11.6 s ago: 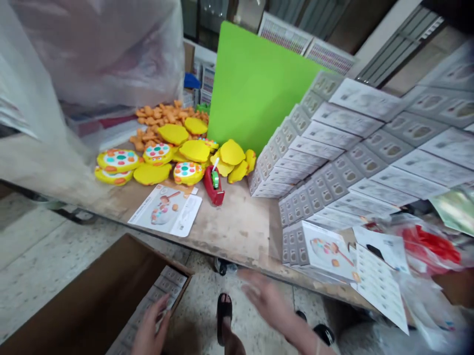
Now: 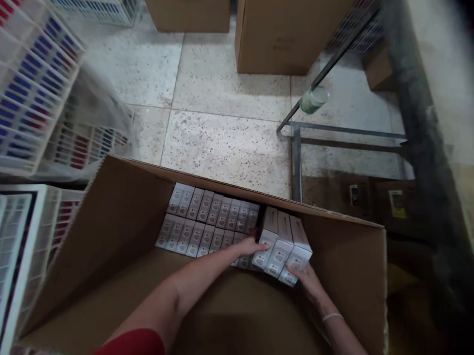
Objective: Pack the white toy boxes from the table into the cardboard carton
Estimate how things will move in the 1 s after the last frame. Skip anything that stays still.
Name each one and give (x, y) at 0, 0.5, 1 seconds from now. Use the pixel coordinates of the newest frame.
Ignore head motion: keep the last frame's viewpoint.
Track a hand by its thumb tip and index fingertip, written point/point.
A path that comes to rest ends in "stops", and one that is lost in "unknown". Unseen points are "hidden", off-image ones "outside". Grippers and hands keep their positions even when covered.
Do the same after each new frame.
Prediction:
bunch of three white toy boxes: (281, 248) (283, 234) (280, 223)
left hand: (270, 248)/(268, 235) (272, 225)/(270, 221) (253, 250)/(250, 246)
right hand: (287, 262)/(288, 250) (288, 234)/(288, 233) (272, 260)/(271, 248)

